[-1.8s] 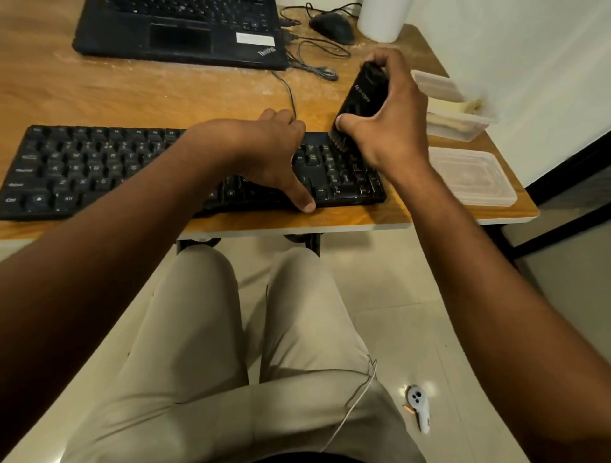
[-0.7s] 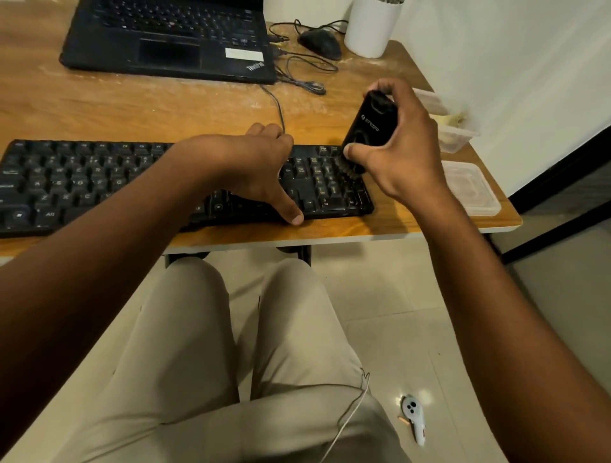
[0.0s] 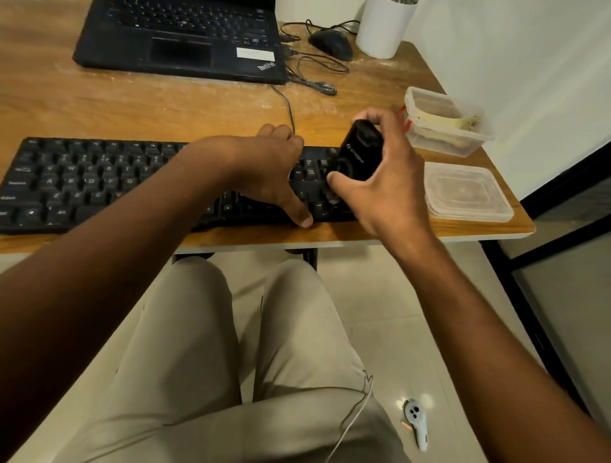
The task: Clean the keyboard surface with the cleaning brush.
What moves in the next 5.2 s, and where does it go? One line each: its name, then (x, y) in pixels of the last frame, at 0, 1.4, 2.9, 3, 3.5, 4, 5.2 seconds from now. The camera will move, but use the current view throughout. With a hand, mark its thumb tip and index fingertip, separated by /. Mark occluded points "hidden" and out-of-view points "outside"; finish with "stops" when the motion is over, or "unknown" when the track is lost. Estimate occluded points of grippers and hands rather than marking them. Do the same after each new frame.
black cleaning brush: (355, 158) (376, 128) (426, 192) (432, 174) (429, 190) (423, 183) (387, 127)
right hand: (336, 175)/(359, 122) (356, 143)/(381, 92) (396, 200)/(436, 161) (399, 180)/(443, 143) (400, 197)/(441, 158) (396, 190)/(434, 151) (360, 140)/(394, 88)

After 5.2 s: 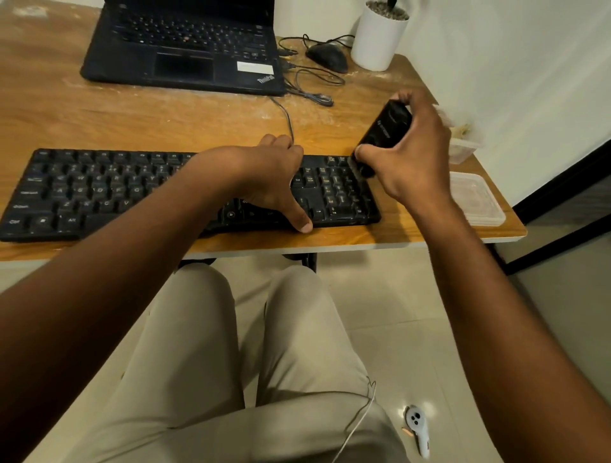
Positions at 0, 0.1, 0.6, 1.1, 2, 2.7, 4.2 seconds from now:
black cleaning brush: (382, 136) (371, 135) (358, 129) (356, 173) (394, 137) (356, 140) (341, 155)
left hand: (305, 231)/(298, 161) (305, 232)/(299, 160) (305, 230)/(298, 162) (305, 230)/(298, 157) (305, 231)/(301, 160) (306, 231)/(301, 161) (261, 241)/(257, 145)
right hand: (357, 149)/(388, 100) (349, 147)/(377, 100) (331, 150)/(360, 97) (332, 190)/(356, 145) (366, 150)/(398, 104) (335, 148)/(361, 103) (312, 163)/(356, 118)

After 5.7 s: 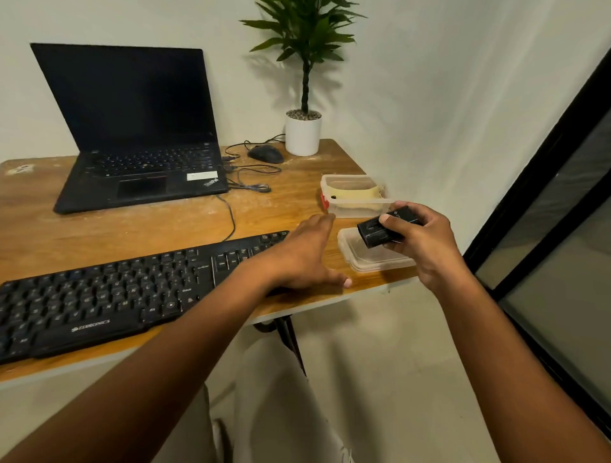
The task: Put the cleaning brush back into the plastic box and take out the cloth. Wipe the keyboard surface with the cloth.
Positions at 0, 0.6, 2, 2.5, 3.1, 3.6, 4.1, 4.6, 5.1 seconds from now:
black cleaning brush: (389, 226) (385, 242) stops
yellow cloth: (354, 195) (354, 195) (337, 193) (337, 193) (341, 157) (268, 212) (213, 220) (192, 239) (146, 264)
left hand: (351, 282)/(334, 210) (367, 276)/(351, 209) (338, 221)/(328, 165) (334, 220)/(322, 165) (321, 168)/(302, 144) (249, 161)/(248, 191) (179, 195)/(183, 201) (154, 217)/(158, 216) (92, 235)/(94, 236)
right hand: (382, 219)/(391, 206) (378, 229)/(390, 219) (350, 202)/(343, 195) (345, 199)/(342, 189) (342, 154)/(343, 155) (267, 204)/(266, 196) (225, 180)/(216, 196) (194, 206)/(192, 208) (133, 245)/(134, 246)

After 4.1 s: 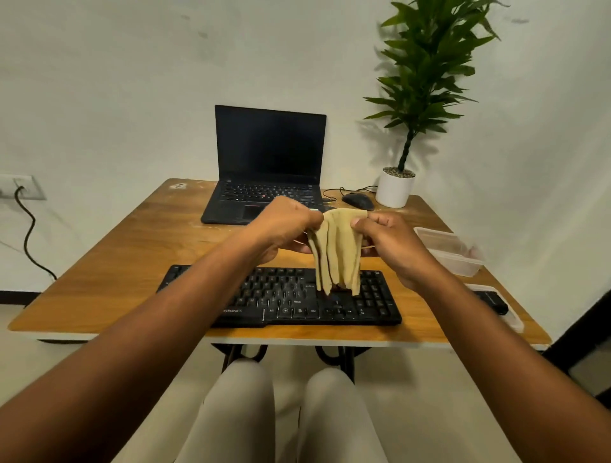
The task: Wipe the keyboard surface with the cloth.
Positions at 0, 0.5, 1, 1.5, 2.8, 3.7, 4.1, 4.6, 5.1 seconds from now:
yellow cloth: (338, 249) (319, 261) (280, 273) (224, 246) (194, 284) (190, 285) (197, 277) (192, 278) (191, 277)
left hand: (317, 226)/(320, 230) (296, 239)/(295, 238) (252, 243)/(249, 245) (185, 249)/(184, 237) (166, 332)/(169, 252) stops
right hand: (355, 220)/(344, 231) (330, 236)/(322, 238) (277, 256)/(272, 258) (218, 230)/(209, 237) (165, 308)/(157, 281) (155, 308)/(154, 281) (163, 296)/(169, 269) (163, 300)/(167, 273) (167, 299)/(172, 271)

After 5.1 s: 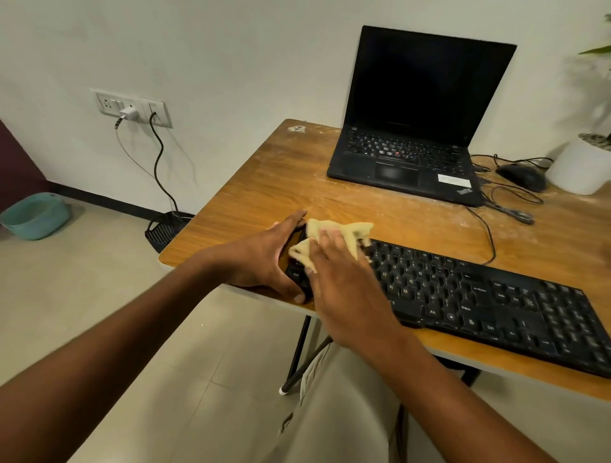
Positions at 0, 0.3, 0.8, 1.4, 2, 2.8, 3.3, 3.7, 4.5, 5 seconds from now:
yellow cloth: (330, 243) (351, 261) (344, 270) (375, 250) (323, 274) (330, 253) (320, 275) (347, 236) (313, 255) (327, 235)
right hand: (309, 267)/(312, 233) (340, 287)/(332, 251) (338, 306)/(326, 261) (360, 273)/(357, 238) (311, 305)/(300, 262) (323, 282)/(312, 241) (305, 314)/(297, 270) (327, 257)/(329, 227) (295, 283)/(289, 250) (298, 262)/(298, 231)

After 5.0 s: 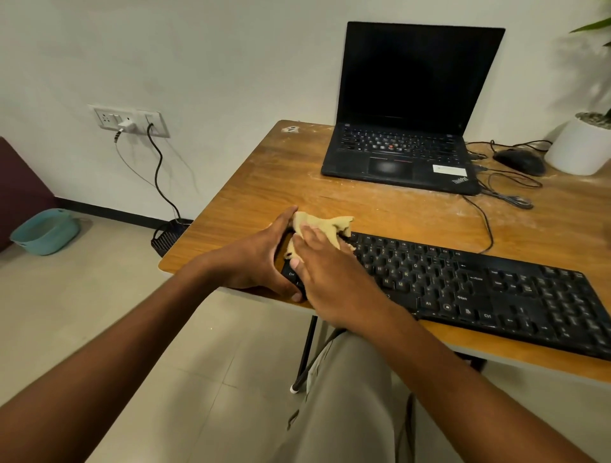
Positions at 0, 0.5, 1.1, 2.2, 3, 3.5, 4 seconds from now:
yellow cloth: (320, 234) (357, 234) (416, 230) (404, 256) (359, 263) (357, 268) (359, 279)
left hand: (296, 298)/(294, 205) (298, 299)/(298, 205) (307, 302)/(307, 202) (328, 309)/(343, 207) stops
right hand: (292, 261)/(292, 232) (330, 250)/(335, 223) (398, 245)/(393, 213) (381, 280)/(380, 245) (341, 288)/(335, 252) (338, 301)/(332, 266) (345, 330)/(341, 302)

